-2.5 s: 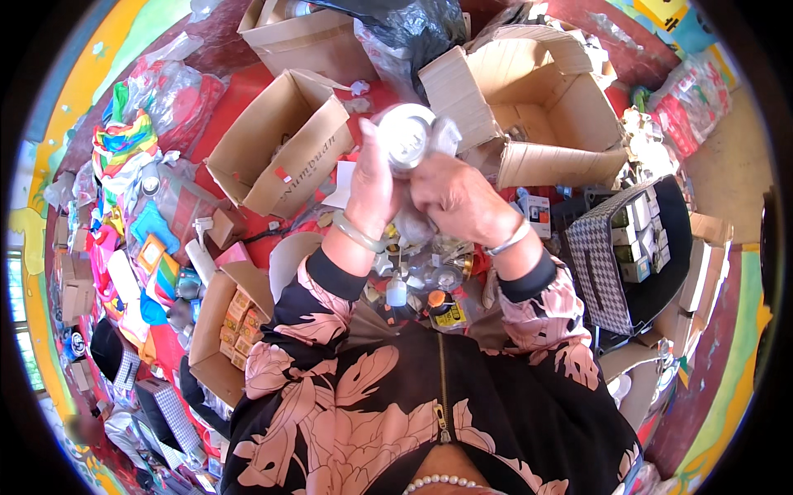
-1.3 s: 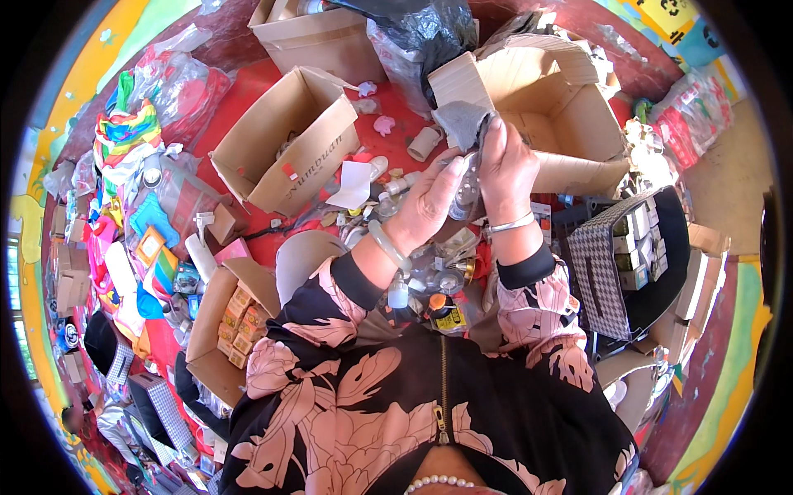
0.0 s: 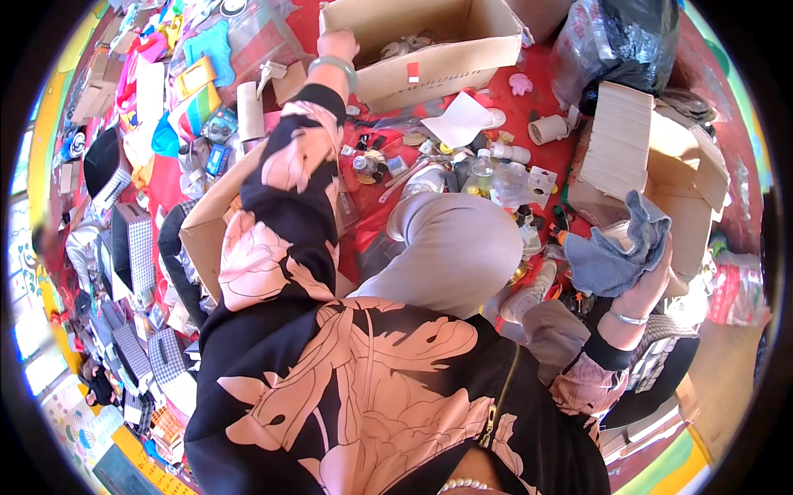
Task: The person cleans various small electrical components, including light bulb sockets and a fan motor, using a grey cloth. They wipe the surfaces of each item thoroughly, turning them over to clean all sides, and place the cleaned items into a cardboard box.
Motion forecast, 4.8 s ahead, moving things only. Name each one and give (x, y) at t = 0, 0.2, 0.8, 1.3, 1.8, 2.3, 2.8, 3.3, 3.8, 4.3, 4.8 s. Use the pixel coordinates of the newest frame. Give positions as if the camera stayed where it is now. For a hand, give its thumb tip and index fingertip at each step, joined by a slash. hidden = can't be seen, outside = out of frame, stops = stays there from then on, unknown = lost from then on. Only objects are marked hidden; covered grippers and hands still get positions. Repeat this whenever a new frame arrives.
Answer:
grey cloth: (616, 251) (611, 238) (601, 242) (613, 231) (693, 273) (651, 233) (677, 273) (657, 217) (647, 218) (662, 232) (637, 226)
gold-rimmed light socket fixture: (369, 166) (369, 161) (367, 148) (430, 112) (622, 184) (625, 198) (628, 211) (622, 206) (615, 218) (624, 194) (629, 201)
left hand: (334, 37)/(333, 37) (354, 122)/(350, 124) (369, 152)/(357, 149) (397, 82)/(427, 63) (610, 136)/(633, 143) (638, 190)/(666, 195) (622, 162)/(642, 171) (636, 205)/(634, 193) (630, 181)/(646, 193) (627, 152)/(645, 161) (635, 151)/(625, 161)
right hand: (668, 230)/(656, 218) (660, 220)/(646, 209) (649, 221)/(634, 210) (669, 233)/(658, 199) (689, 293)/(694, 249) (662, 248)/(688, 222) (725, 290)/(724, 269) (647, 233)/(667, 220) (616, 267)/(618, 266) (681, 248)/(694, 221) (678, 231)/(673, 209)

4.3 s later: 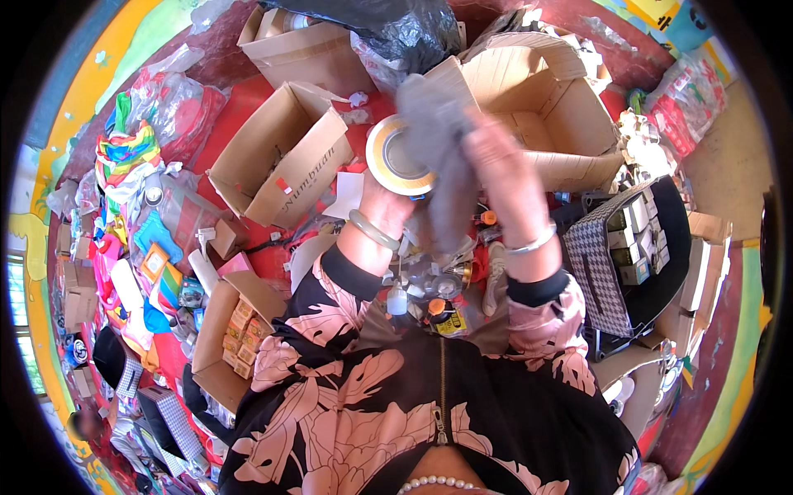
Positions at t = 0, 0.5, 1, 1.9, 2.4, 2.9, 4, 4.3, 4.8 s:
grey cloth: (442, 148) (472, 163) (459, 175) (468, 189) (483, 169) (444, 196) (496, 163) (491, 222) (480, 198)
gold-rimmed light socket fixture: (401, 156) (422, 155) (434, 142) (453, 146) (445, 167) (418, 151) (440, 185) (446, 210) (442, 202)
left hand: (391, 130)/(415, 121) (381, 126)/(392, 137) (445, 154)/(407, 126) (412, 134)/(435, 133) (411, 151)/(427, 144) (379, 142)/(400, 131) (422, 161)/(420, 165) (436, 185)/(422, 191) (425, 175)/(427, 173)
right hand: (468, 141)/(466, 114) (507, 132)/(489, 123) (463, 151)/(453, 144) (489, 151)/(472, 138) (479, 163)/(473, 156) (449, 167)/(441, 171) (500, 170)/(490, 171) (473, 200)/(467, 196) (472, 182)/(468, 177)

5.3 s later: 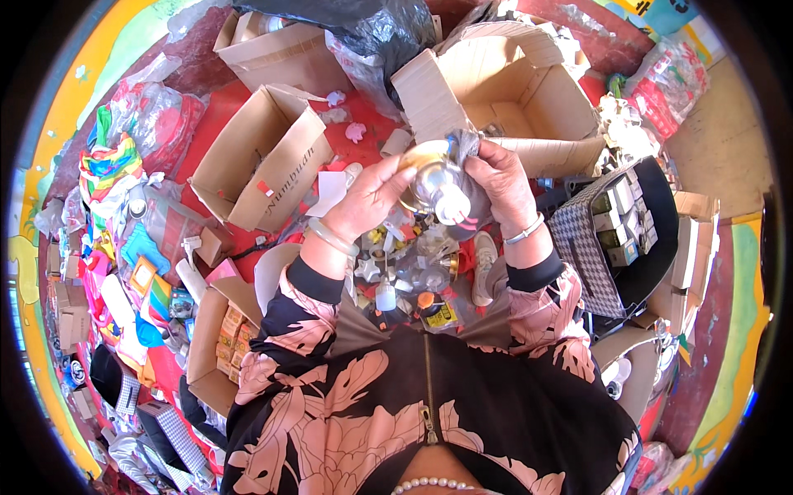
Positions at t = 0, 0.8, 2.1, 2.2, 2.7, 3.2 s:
grey cloth: (470, 173) (489, 174) (455, 212) (456, 211) (530, 126) (430, 169)
gold-rimmed light socket fixture: (436, 181) (417, 164) (421, 198) (422, 203) (400, 162) (402, 164)
left hand: (410, 172)/(424, 160) (384, 146)/(402, 150) (405, 173)/(405, 173) (410, 180)/(409, 181) (367, 144)/(385, 142) (376, 140)/(398, 138)
right hand: (463, 163)/(453, 152) (492, 149)/(483, 133) (455, 193)/(448, 183) (451, 194)/(446, 186) (569, 128)/(556, 110) (441, 180)/(430, 134)

